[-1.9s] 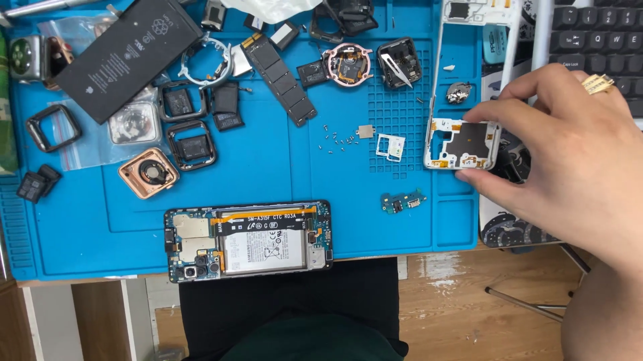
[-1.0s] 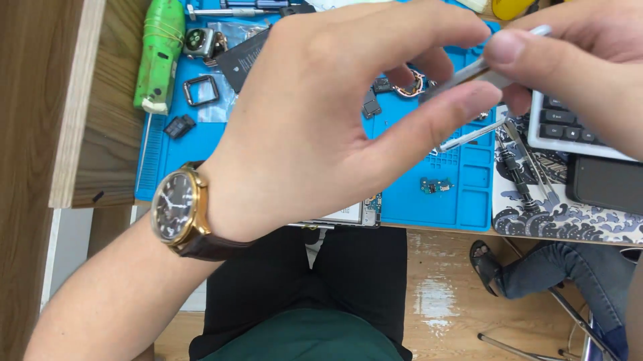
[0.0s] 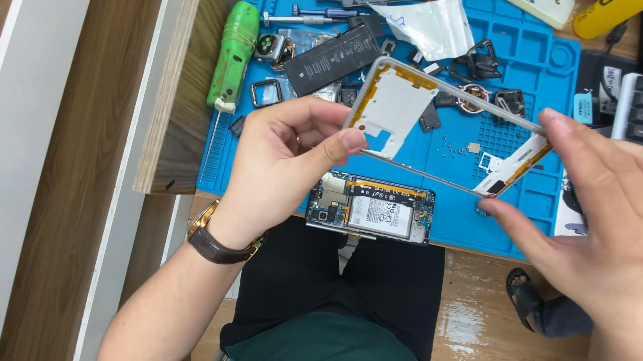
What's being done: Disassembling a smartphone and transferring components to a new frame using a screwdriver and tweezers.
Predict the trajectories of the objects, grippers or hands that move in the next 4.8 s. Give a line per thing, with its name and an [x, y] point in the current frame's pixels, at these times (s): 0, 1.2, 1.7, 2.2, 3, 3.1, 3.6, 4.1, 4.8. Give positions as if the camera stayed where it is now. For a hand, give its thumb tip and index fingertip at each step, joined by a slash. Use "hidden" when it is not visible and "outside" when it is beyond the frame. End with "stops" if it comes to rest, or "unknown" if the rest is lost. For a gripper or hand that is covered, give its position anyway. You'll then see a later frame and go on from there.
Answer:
white smartphone midframe: [449, 132] [431, 142] [416, 196] [422, 200] [409, 222] [429, 241] [412, 241] [427, 290] [427, 304]
left hand: [362, 138]/[362, 122] [341, 143]/[334, 129] [330, 167]/[332, 159] [332, 178]/[330, 168] [353, 208]/[366, 211] [371, 235]/[369, 217] [290, 213]/[349, 194] [390, 277]/[400, 255] [397, 278]/[404, 262]
right hand: [497, 206]/[558, 116] [491, 196]/[535, 166] [524, 231]/[504, 226] [497, 241]/[506, 229] unknown

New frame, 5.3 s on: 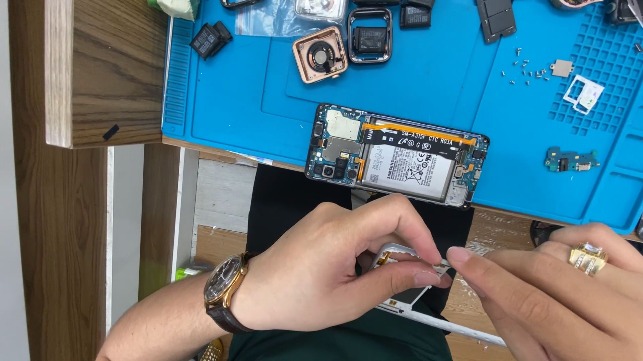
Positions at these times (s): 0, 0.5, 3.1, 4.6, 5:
white smartphone midframe: [462, 306] [386, 313] [435, 146] [433, 120] [460, 115]
opened Samsung smartphone with exposed battery: [397, 155] [397, 155] [439, 153] [436, 124] [462, 120]
left hand: [431, 277]/[434, 256] [342, 274]/[343, 254] [375, 138]/[371, 98] [402, 92]/[411, 110] [431, 81]/[436, 106]
right hand: [464, 290]/[447, 252] outside/[452, 330] [525, 199]/[506, 145] [469, 154]/[459, 120] [482, 160]/[487, 132]

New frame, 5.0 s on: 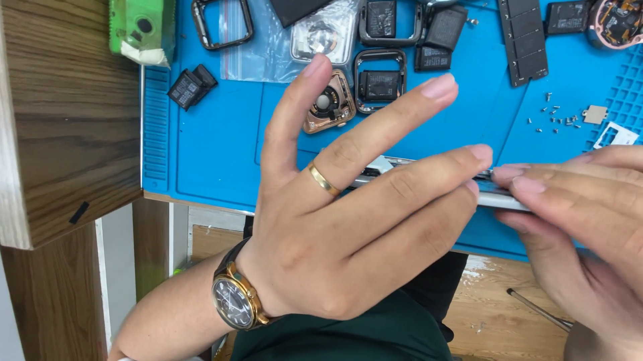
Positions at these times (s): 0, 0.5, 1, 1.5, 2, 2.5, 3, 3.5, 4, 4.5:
white smartphone midframe: [482, 189] [460, 202] [480, 311] [503, 336] [493, 303] [552, 330] [429, 242] [418, 232] [413, 243] [415, 239]
opened Samsung smartphone with exposed battery: [482, 187] [460, 198] [480, 303] [500, 327] [491, 293] [545, 320] [429, 242] [418, 230] [413, 241] [415, 236]
left hand: [460, 190]/[461, 205] [434, 231]/[425, 177] outside outside outside [485, 293]/[523, 275] [455, 268]/[471, 236] [474, 285]/[489, 265] [481, 290]/[485, 275] [414, 313]/[423, 269]
right hand: [501, 219]/[507, 189] [489, 221]/[489, 187] [519, 283]/[495, 239] outside/[583, 355] outside/[539, 298] outside [501, 281]/[514, 256] [491, 334]/[490, 255] [522, 285]/[528, 254] [466, 274]/[467, 254]

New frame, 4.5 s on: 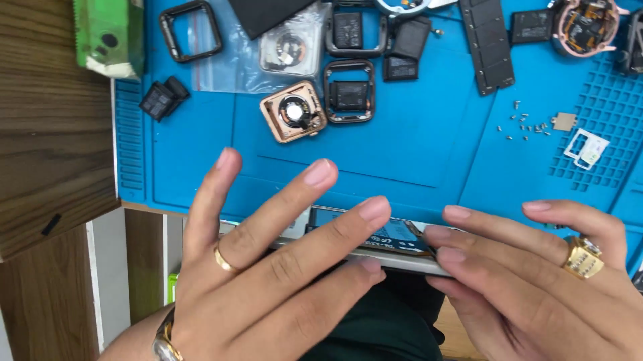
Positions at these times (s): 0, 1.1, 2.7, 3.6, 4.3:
white smartphone midframe: [387, 244] [376, 254] [405, 232] [434, 209] [445, 204]
opened Samsung smartphone with exposed battery: [387, 241] [376, 254] [405, 228] [434, 205] [445, 202]
left hand: [374, 317]/[389, 273] [349, 297]/[371, 280] [395, 257]/[406, 251] [408, 218]/[411, 214] [396, 223]/[407, 203]
right hand: [440, 278]/[440, 258] [421, 318]/[432, 310] [450, 261]/[457, 241] [455, 241]/[450, 199] [470, 222]/[477, 194]

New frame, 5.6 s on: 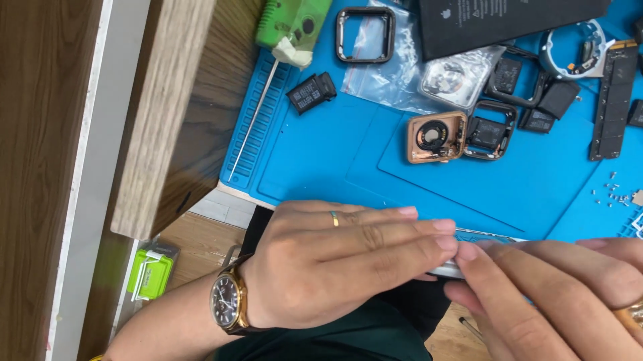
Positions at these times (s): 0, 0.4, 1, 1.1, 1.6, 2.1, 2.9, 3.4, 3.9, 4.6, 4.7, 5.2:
white smartphone midframe: [462, 253] [550, 299] outside outside [560, 316] [502, 288] [500, 288] [502, 285] [486, 272] [480, 278] [482, 273] [484, 267]
opened Samsung smartphone with exposed battery: [466, 247] [551, 293] outside outside [563, 313] [497, 280] [495, 281] [502, 281] [478, 262] [482, 271] stops
left hand: [431, 267]/[450, 248] outside/[534, 317] unknown
right hand: [449, 295]/[461, 251] [623, 330]/[585, 291] outside outside [570, 335]/[578, 307] [529, 328]/[531, 297] [511, 335]/[519, 296] [504, 320]/[512, 278] [488, 309]/[484, 265] [492, 320]/[495, 289] [490, 322]/[492, 284] [491, 298]/[496, 270]

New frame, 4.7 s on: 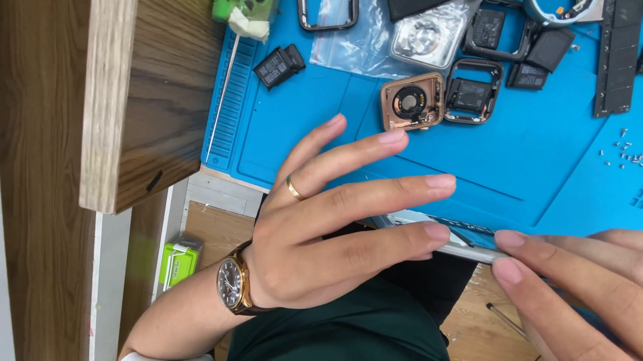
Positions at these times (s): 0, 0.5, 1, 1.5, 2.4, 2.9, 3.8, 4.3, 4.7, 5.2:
white smartphone midframe: [477, 247] [478, 241] [483, 198] [474, 196] [452, 239] [450, 242] [463, 252] [462, 242] [465, 240] [451, 228]
opened Samsung smartphone with exposed battery: [479, 241] [478, 245] [484, 207] [475, 208] [452, 242] [451, 245] [464, 255] [462, 244] [465, 242] [451, 231]
left hand: [425, 231]/[441, 235] [432, 236]/[453, 235] [406, 174]/[447, 177] [429, 184]/[444, 184] [387, 211]/[404, 205] [386, 222]/[399, 209] [425, 251]/[425, 257] [414, 230]/[417, 223] [421, 228]/[420, 225] [402, 232]/[398, 195]
right hand: [496, 300]/[492, 260] [495, 275]/[495, 244] [521, 207]/[520, 186] [516, 213]/[490, 173] [522, 261]/[487, 241] [519, 258]/[491, 237] [493, 275]/[490, 254] [504, 263]/[494, 242] [508, 258]/[495, 239] [558, 258]/[557, 241]

